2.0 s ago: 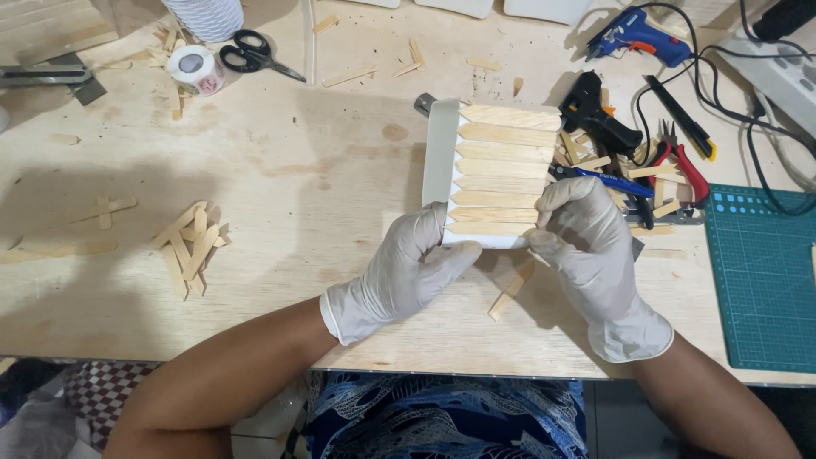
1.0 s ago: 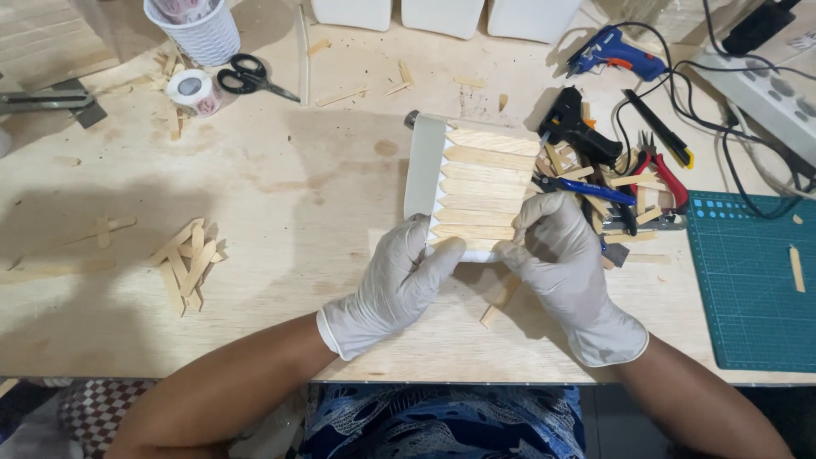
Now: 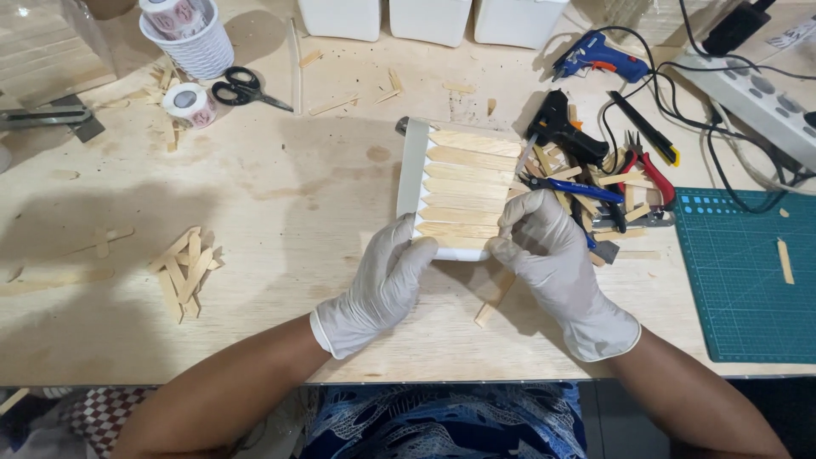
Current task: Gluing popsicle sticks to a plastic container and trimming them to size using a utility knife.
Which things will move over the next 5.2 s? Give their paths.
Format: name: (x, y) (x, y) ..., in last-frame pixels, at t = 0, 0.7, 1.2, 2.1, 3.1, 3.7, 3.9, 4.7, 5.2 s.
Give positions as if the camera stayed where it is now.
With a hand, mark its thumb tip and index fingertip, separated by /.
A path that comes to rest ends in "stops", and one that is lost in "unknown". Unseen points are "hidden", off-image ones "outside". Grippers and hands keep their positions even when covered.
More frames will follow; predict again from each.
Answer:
white plastic container clad with popsicle sticks: (459, 190) (458, 190) (409, 161) (365, 135) (374, 166) (374, 170) (377, 172) (371, 164) (371, 164)
left hand: (436, 233)/(457, 235) (449, 240)/(463, 235) (434, 230)/(427, 181) (408, 196)/(392, 183) (416, 242)/(417, 205) (423, 241)/(422, 215) (429, 237)/(431, 212) (496, 246)/(499, 209) (489, 251)/(494, 249)
right hand: (484, 244)/(501, 227) (485, 243)/(504, 226) (595, 161)/(583, 162) (576, 172)/(591, 163) (517, 220)/(532, 205) (520, 220)/(535, 203) (536, 203)/(544, 192) (541, 190)/(540, 187) (559, 176)/(564, 161)

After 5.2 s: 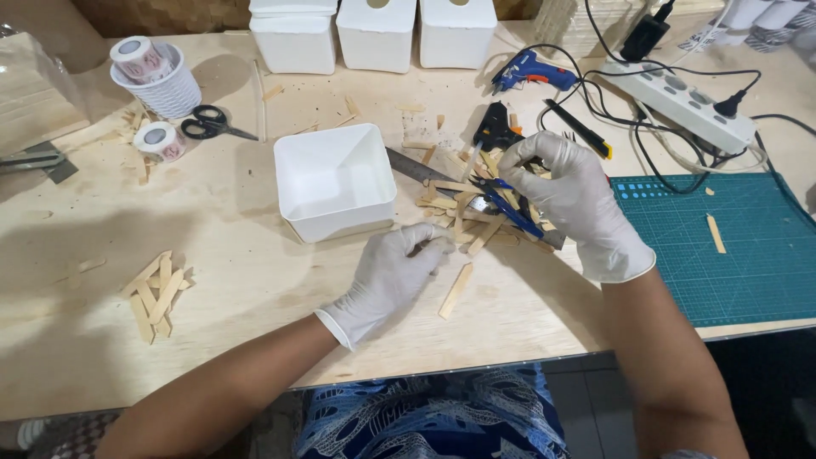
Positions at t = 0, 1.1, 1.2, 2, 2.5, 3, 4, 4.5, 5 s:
pointed wooden popsicle stick: (460, 219) (446, 226) (447, 220) (443, 209) (431, 197) stops
black hot glue gun: (496, 128) (496, 128) (496, 128) (521, 98) (505, 190) (486, 199) stops
left hand: (445, 246)/(451, 245) (427, 241)/(424, 237) (425, 237)/(425, 233) (426, 246)/(429, 238) (429, 230)/(420, 243) (429, 229)/(431, 224) (424, 235)/(423, 224) stops
right hand: (498, 173)/(501, 159) (445, 233)/(450, 216) (453, 215)/(458, 196) (524, 133)/(529, 106) (514, 214)/(511, 191) (481, 216)/(487, 194) (469, 219)/(483, 200) (488, 222)/(501, 200) (470, 218)/(484, 196)

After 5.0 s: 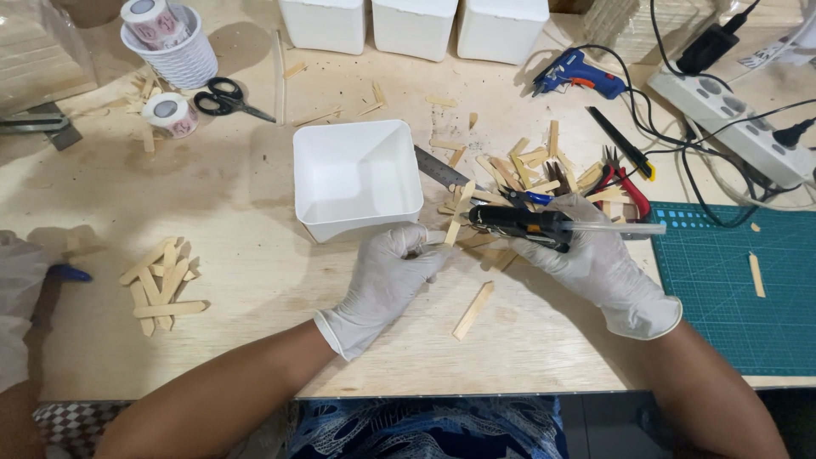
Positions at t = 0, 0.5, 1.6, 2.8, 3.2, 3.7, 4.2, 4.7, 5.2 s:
white plastic container clad with popsicle sticks: (357, 179) (357, 179) (357, 179) (357, 179) (357, 179) (358, 176) (414, 167) (406, 170) (406, 178)
pointed wooden popsicle stick: (459, 213) (458, 214) (452, 214) (474, 216) (520, 227) (524, 165) (491, 230) (451, 238) (435, 235)
black hot glue gun: (522, 224) (521, 224) (512, 230) (533, 144) stops
left hand: (445, 252)/(447, 243) (446, 256)/(449, 251) (441, 258)/(435, 257) (465, 254)/(467, 242) (483, 266)/(487, 270) (414, 227)/(402, 214) (456, 222)/(454, 221) (443, 235)/(440, 227) (449, 239)/(441, 224)
right hand: (498, 237)/(516, 215) (497, 239)/(518, 224) (484, 240)/(502, 229) (502, 220)/(497, 194) (491, 252)/(487, 252) (506, 194)/(505, 190) (492, 244)/(506, 211) (479, 241)/(477, 218) (472, 262)/(471, 226)

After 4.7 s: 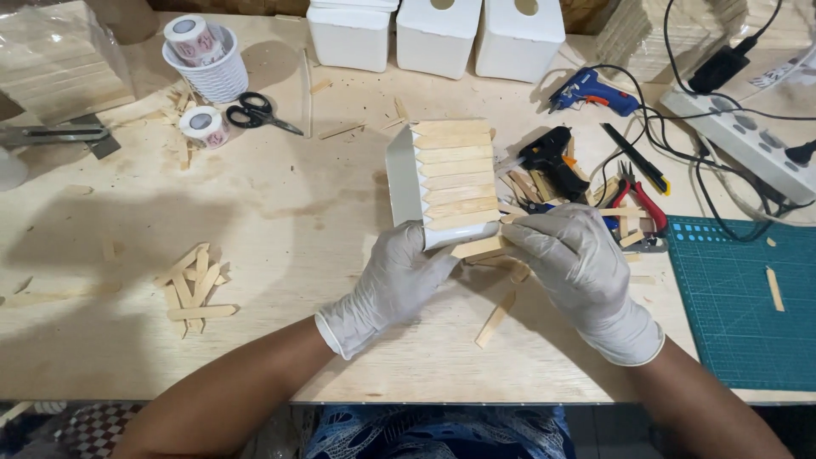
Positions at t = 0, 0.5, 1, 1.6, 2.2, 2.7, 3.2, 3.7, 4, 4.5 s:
white plastic container clad with popsicle sticks: (444, 181) (444, 189) (446, 193) (442, 191) (447, 194) (447, 196) (446, 198) (449, 200) (452, 203) (447, 213)
pointed wooden popsicle stick: (482, 246) (463, 244) (462, 247) (464, 245) (467, 248) (466, 250) (466, 253) (466, 255) (471, 257) (462, 273)
left hand: (475, 243)/(471, 235) (481, 247)/(473, 233) (481, 250)/(480, 234) (463, 237)/(454, 255) (463, 237)/(468, 231) (458, 241)/(462, 238) (461, 252)/(468, 234) (454, 251)/(460, 237) (454, 257)/(462, 242) (477, 272)/(463, 221)
right hand: (509, 250)/(508, 227) (499, 270)/(498, 236) (501, 262)/(485, 239) (490, 259)/(499, 229) (503, 261)/(498, 243) (501, 259)/(498, 248) (501, 260)/(501, 252) (496, 261)/(498, 257) (485, 261)/(505, 233) (474, 265)/(497, 236)

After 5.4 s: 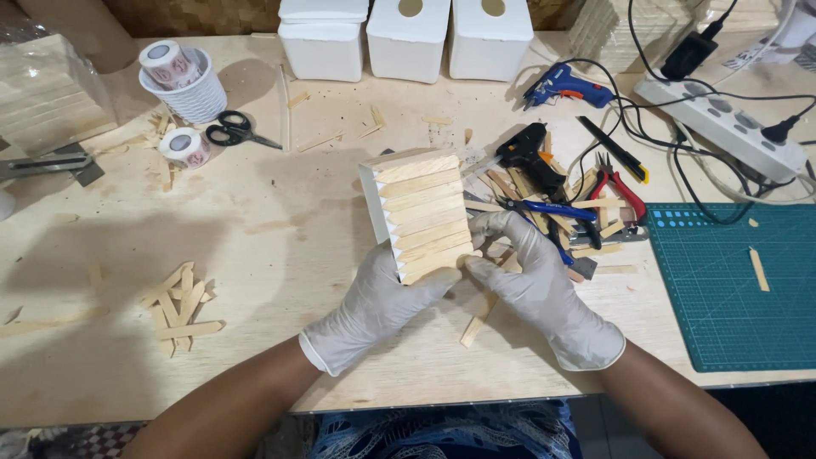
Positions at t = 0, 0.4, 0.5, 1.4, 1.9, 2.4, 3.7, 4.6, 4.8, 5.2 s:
white plastic container clad with popsicle sticks: (418, 214) (420, 219) (421, 219) (418, 218) (423, 219) (398, 199) (365, 163) (365, 184) (361, 184) (361, 192)
pointed wooden popsicle stick: (441, 270) (445, 274) (446, 274) (442, 274) (450, 272) (421, 249) (404, 203) (401, 229) stops
blue-handled flush cutters: (543, 218) (543, 218) (543, 218) (543, 218) (543, 218) (543, 218) (491, 185) (474, 237) (470, 237) (469, 243)
left hand: (463, 277)/(445, 219) (464, 277)/(448, 215) (465, 277)/(449, 217) (467, 271)/(448, 236) (474, 290)/(459, 237) (443, 248)/(425, 214) (424, 198)/(399, 180) (427, 220)/(404, 195) (420, 222)/(398, 194) (416, 234)/(406, 198)
right hand: (460, 258)/(469, 228) (462, 259)/(471, 228) (461, 260)/(471, 228) (457, 267)/(472, 237) (506, 252)/(476, 233) (566, 211)/(580, 183) (508, 173)/(465, 176) (473, 248)/(471, 223) (470, 252)/(469, 225) (469, 257)/(462, 228)

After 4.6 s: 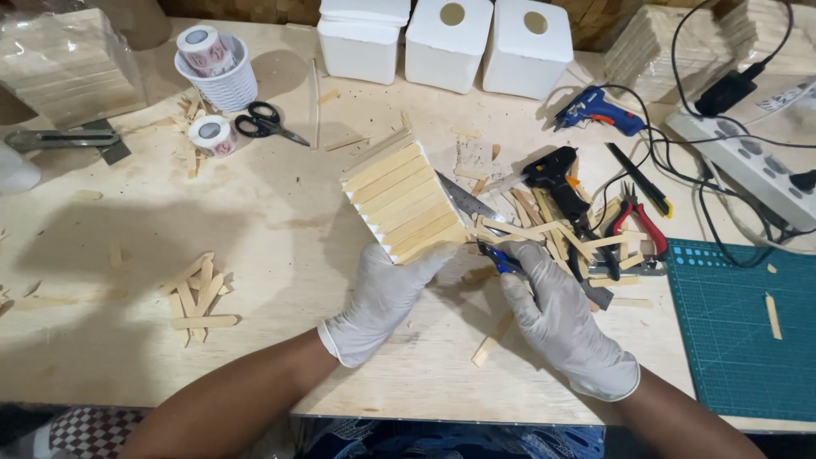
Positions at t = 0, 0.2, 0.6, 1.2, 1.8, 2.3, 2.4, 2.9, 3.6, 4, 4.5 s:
pointed wooden popsicle stick: (432, 246) (430, 247) (430, 252) (429, 252) (428, 255) (426, 255) (428, 255) (431, 260) (433, 267) (432, 259) (428, 261)
blue-handled flush cutters: (501, 259) (497, 259) (498, 266) (492, 266) (491, 269) (487, 266) (489, 264) (496, 274) (499, 278) (496, 277) (493, 281)
left hand: (461, 241)/(437, 211) (454, 243)/(432, 210) (450, 255)/(441, 215) (448, 254)/(441, 225) (448, 257)/(439, 225) (448, 257)/(438, 227) (447, 257)/(437, 226) (450, 263)/(442, 237) (453, 266)/(446, 240) (453, 258)/(427, 215) (451, 260)/(442, 233)
right hand: (501, 271)/(499, 244) (497, 275)/(497, 246) (498, 281)/(490, 250) (497, 279)/(483, 249) (498, 278)/(481, 257) (497, 278)/(483, 256) (497, 278)/(483, 251) (495, 287)/(491, 266) (487, 279)/(492, 278) (474, 282)/(484, 258) (481, 288)/(487, 264)

